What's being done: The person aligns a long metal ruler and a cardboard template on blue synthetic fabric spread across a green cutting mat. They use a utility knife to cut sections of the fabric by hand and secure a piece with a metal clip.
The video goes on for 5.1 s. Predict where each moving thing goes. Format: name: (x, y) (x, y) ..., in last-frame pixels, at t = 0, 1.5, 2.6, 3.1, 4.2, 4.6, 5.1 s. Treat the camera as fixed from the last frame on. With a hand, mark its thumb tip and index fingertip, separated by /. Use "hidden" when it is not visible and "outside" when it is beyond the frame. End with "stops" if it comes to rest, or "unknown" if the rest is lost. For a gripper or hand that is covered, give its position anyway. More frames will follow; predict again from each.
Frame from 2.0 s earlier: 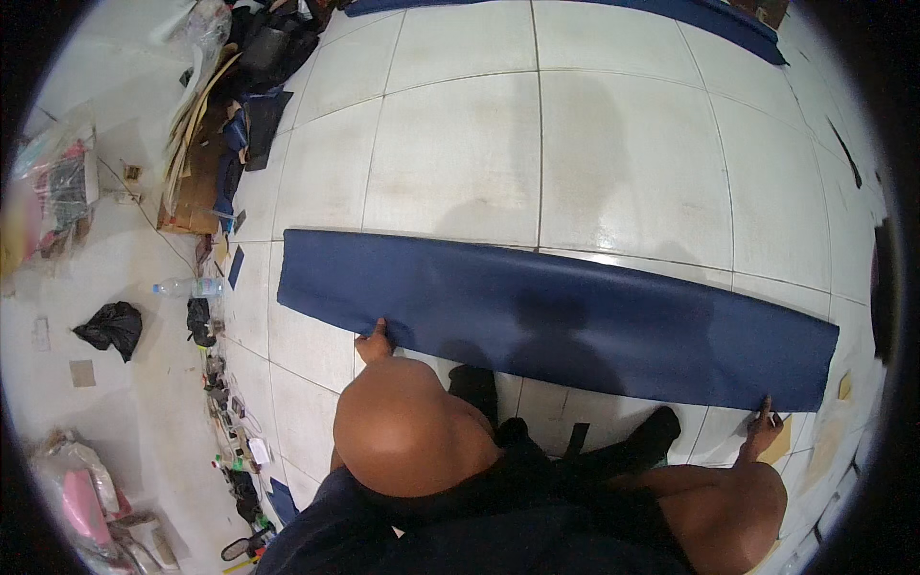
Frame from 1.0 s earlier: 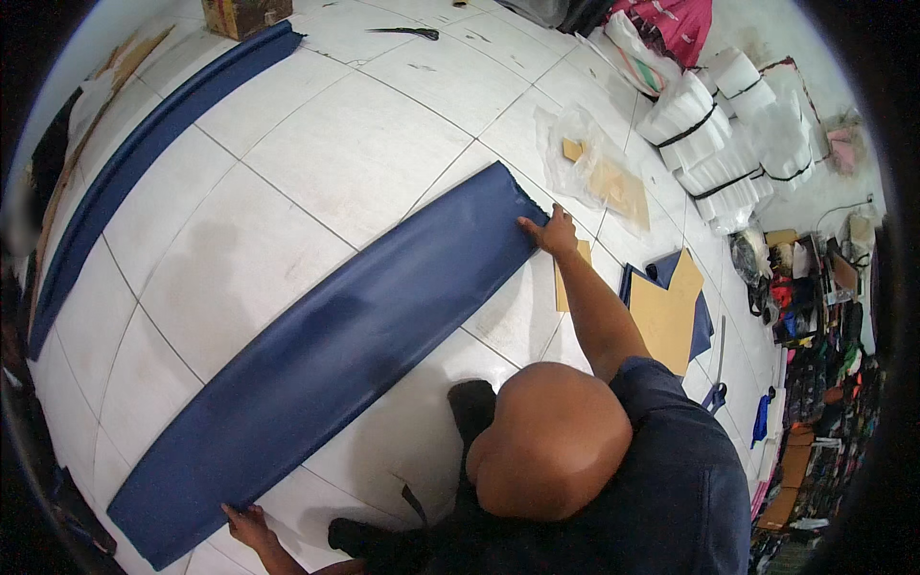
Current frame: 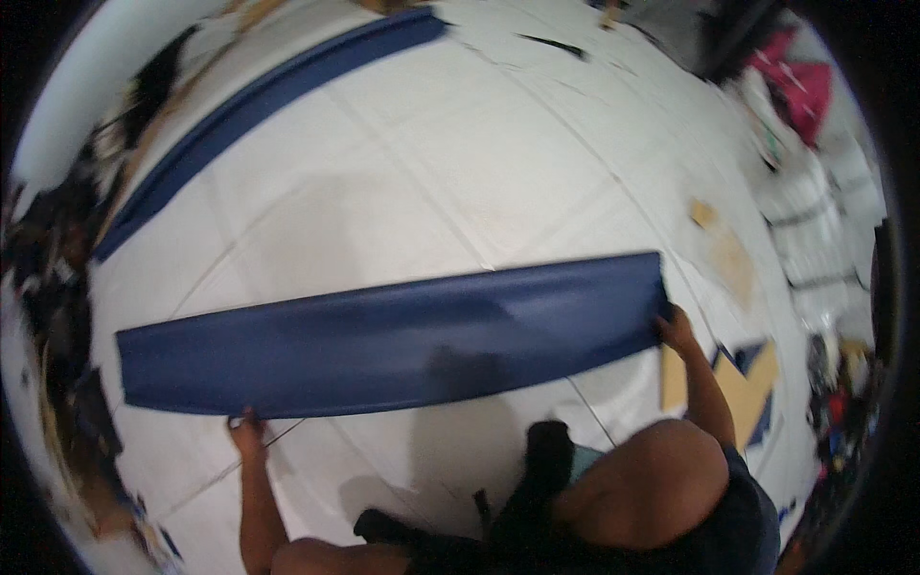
long folded blue fabric strip: (402, 345) (477, 323) stops
clear plastic bag of templates: (722, 256) (722, 256) (718, 279) (748, 295) (730, 275) (674, 245) (667, 241)
small tan cardboard pieces: (703, 214) (703, 214) (709, 294) (758, 290) (754, 262) hidden hidden
rectangular tan cardboard template: (671, 378) (671, 378) (671, 378) (671, 378) (671, 378) (671, 378) (689, 361)
left hand: (247, 409)/(234, 407) (524, 295)/(522, 271) (586, 283)/(580, 243) (704, 264)/(725, 230) (700, 236)/(720, 196) (626, 196)/(622, 165) (448, 258)/(455, 224)
right hand: (653, 314)/(662, 306) (693, 319)/(701, 327) (697, 298)/(696, 294) (749, 295)/(750, 285) (744, 274)/(747, 261) (664, 299)/(668, 280) (674, 375)/(684, 372)

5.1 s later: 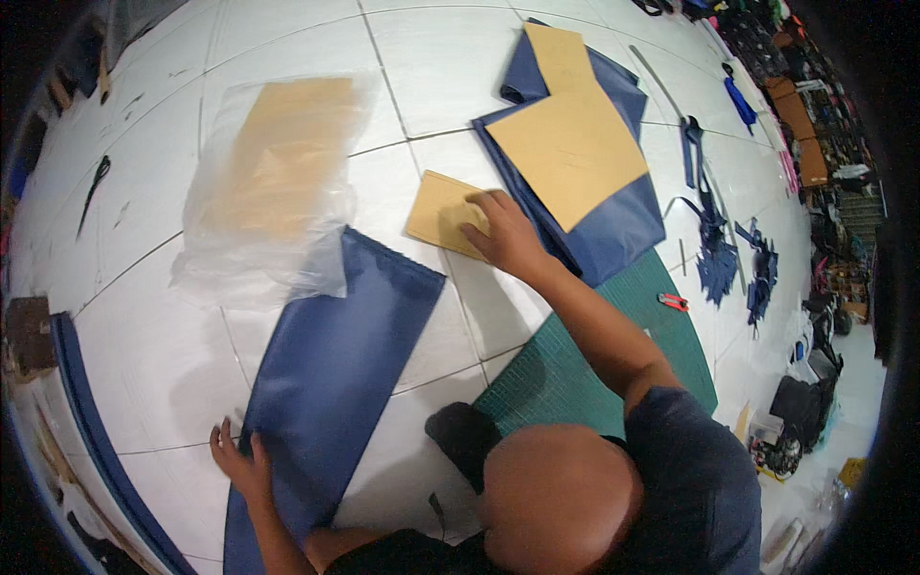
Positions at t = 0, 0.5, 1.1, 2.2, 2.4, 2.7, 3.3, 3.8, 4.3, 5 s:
long folded blue fabric strip: (313, 414) (306, 414) (327, 454) (465, 495) (419, 461) (416, 469) (448, 494) (448, 485) (461, 479) (461, 473)
green cutting mat: (597, 359) (597, 359) (597, 359) (597, 359) (597, 359) (597, 359) (584, 383) (596, 394) (610, 384) (603, 376)
left hand: (248, 436)/(219, 420) (250, 474)/(224, 458) (265, 487)/(258, 483) (381, 498)/(364, 483) (371, 494)/(353, 479) (391, 500)/(373, 491) (489, 511)/(473, 489) (480, 506)/(478, 484) (480, 512)/(486, 490) (466, 491)/(453, 480)
right hand: (462, 228)/(469, 205) (369, 280)/(387, 252) (433, 347)/(440, 315) (635, 426)/(647, 389) (673, 431)/(681, 414) (673, 455)/(674, 460) (657, 467)/(658, 466) (675, 466)/(677, 463) (717, 411)/(727, 403) (669, 466)/(662, 466)

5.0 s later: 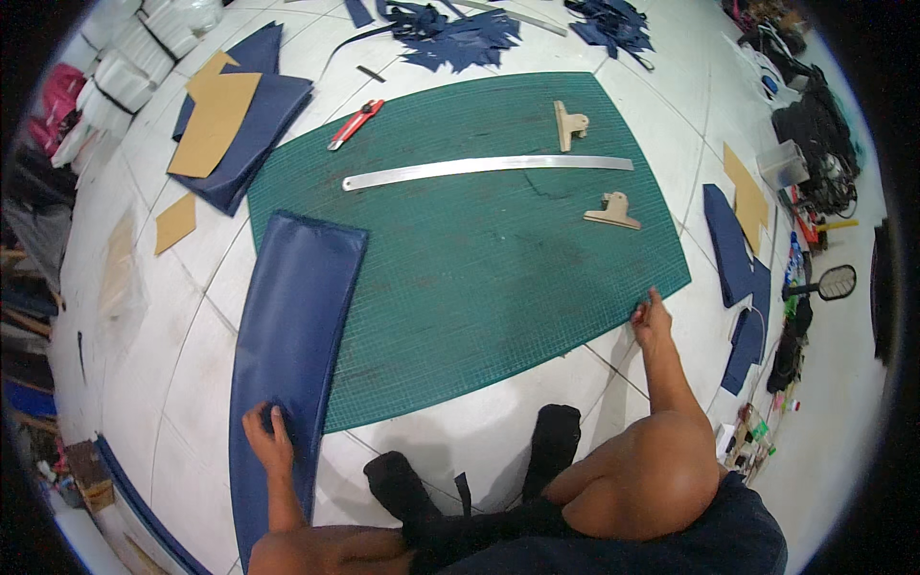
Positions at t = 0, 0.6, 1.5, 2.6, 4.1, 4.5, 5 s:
long folded blue fabric strip: (280, 400) (277, 410) (293, 416) (296, 414) (302, 413) (300, 415) (321, 398)
left hand: (275, 412)/(264, 405) (236, 428)/(227, 423) (250, 431)/(238, 420) (265, 449)/(244, 437) (253, 492)/(269, 501) (256, 496)/(264, 496) (254, 496)/(260, 497)
right hand: (645, 284)/(640, 290) (656, 286)/(650, 292) (658, 198)/(680, 187) (399, 253)/(396, 226) (556, 240)/(563, 224) (550, 230)/(567, 232) (552, 262)/(556, 257)

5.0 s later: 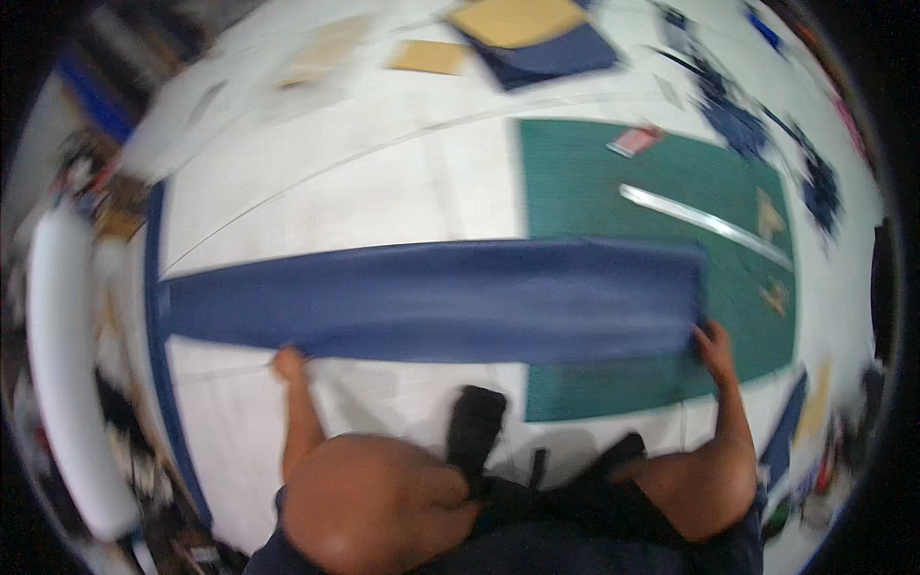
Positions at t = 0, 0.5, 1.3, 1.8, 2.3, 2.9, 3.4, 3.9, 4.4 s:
long folded blue fabric strip: (446, 302) (479, 297) (502, 307) stops
long metal ruler: (714, 224) (714, 224) (714, 224) (714, 224) (714, 224) (704, 220) (663, 257) (656, 288) (656, 288)
left hand: (281, 344)/(284, 348) (273, 348)/(281, 352) (443, 291)/(437, 247) (452, 295)/(444, 248) (598, 296)/(622, 252) (643, 324)/(654, 263) (641, 323)/(636, 275) (547, 141)/(529, 118) (433, 86)/(400, 74)
right hand: (694, 328)/(695, 327) (674, 332)/(678, 334) (644, 362)/(657, 332) (706, 351)/(717, 336) (724, 288)/(732, 277) (728, 230)/(735, 224) (674, 308)/(684, 290) (696, 321)/(703, 311) (701, 328)/(709, 319)

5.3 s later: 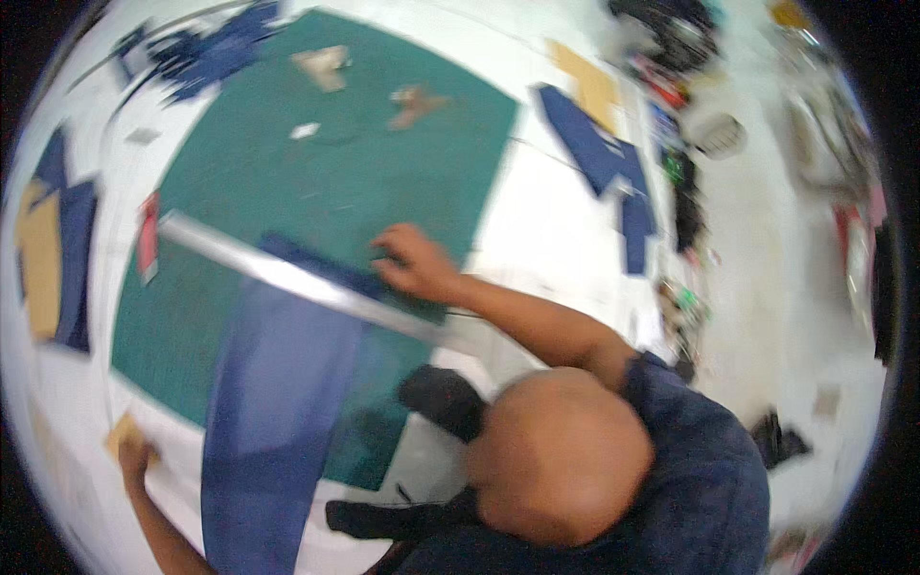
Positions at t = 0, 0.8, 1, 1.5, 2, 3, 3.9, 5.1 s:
rectangular tan cardboard template: (128, 438) (142, 450) (142, 458) (155, 453) (202, 254) (379, 182) stops
red utility knife: (149, 236) (149, 236) (149, 236) (149, 236) (149, 236) (152, 250) (312, 284) (417, 293)
left hand: (146, 445)/(135, 441) (143, 441)/(128, 435) (147, 462)/(139, 464) (157, 483)/(156, 487) (215, 346)/(206, 332) (162, 285)/(154, 295) (289, 300)/(313, 278) (321, 296)/(272, 280)
right hand: (381, 271)/(375, 248) (426, 303)/(421, 285) (434, 295)/(429, 277) (463, 260)/(461, 242) (360, 242)/(336, 247) (369, 239)/(360, 214) (329, 317)/(341, 299) (431, 301)/(438, 290)

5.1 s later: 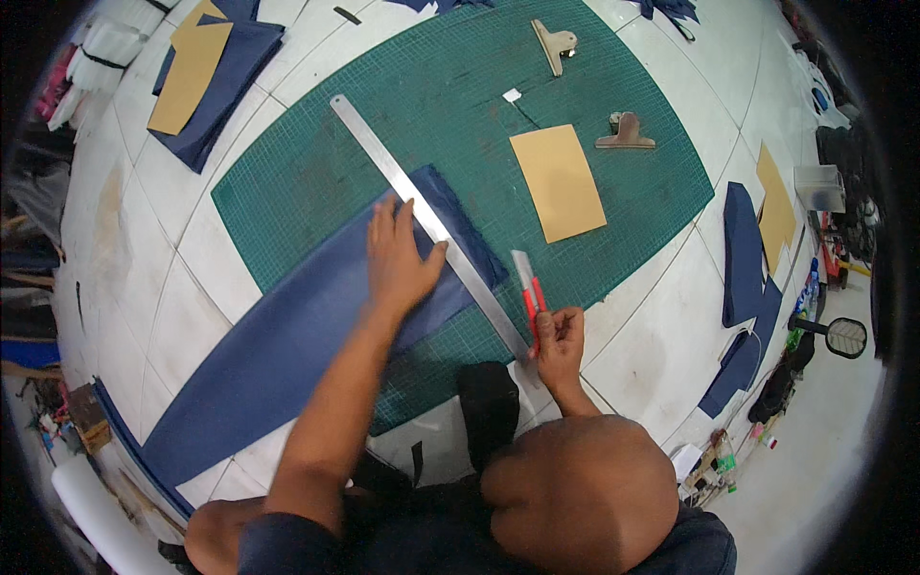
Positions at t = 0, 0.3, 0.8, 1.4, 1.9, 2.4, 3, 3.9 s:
red utility knife: (532, 302) (550, 325) (533, 356) (540, 354) (540, 348) (538, 348) (552, 332) (435, 197)
left hand: (449, 247)/(414, 207) (448, 258)/(406, 193) (453, 259)/(415, 191) (457, 253)/(408, 186) (460, 263)/(409, 186) (461, 263)/(409, 187) (460, 263)/(409, 187) (451, 261)/(410, 185)
right hand: (538, 315)/(550, 310) (522, 346)/(550, 334) (519, 370)/(541, 360) (523, 366)/(546, 355) (522, 365)/(545, 355) (524, 365)/(547, 354) (534, 355)/(552, 344) (453, 229)/(463, 216)

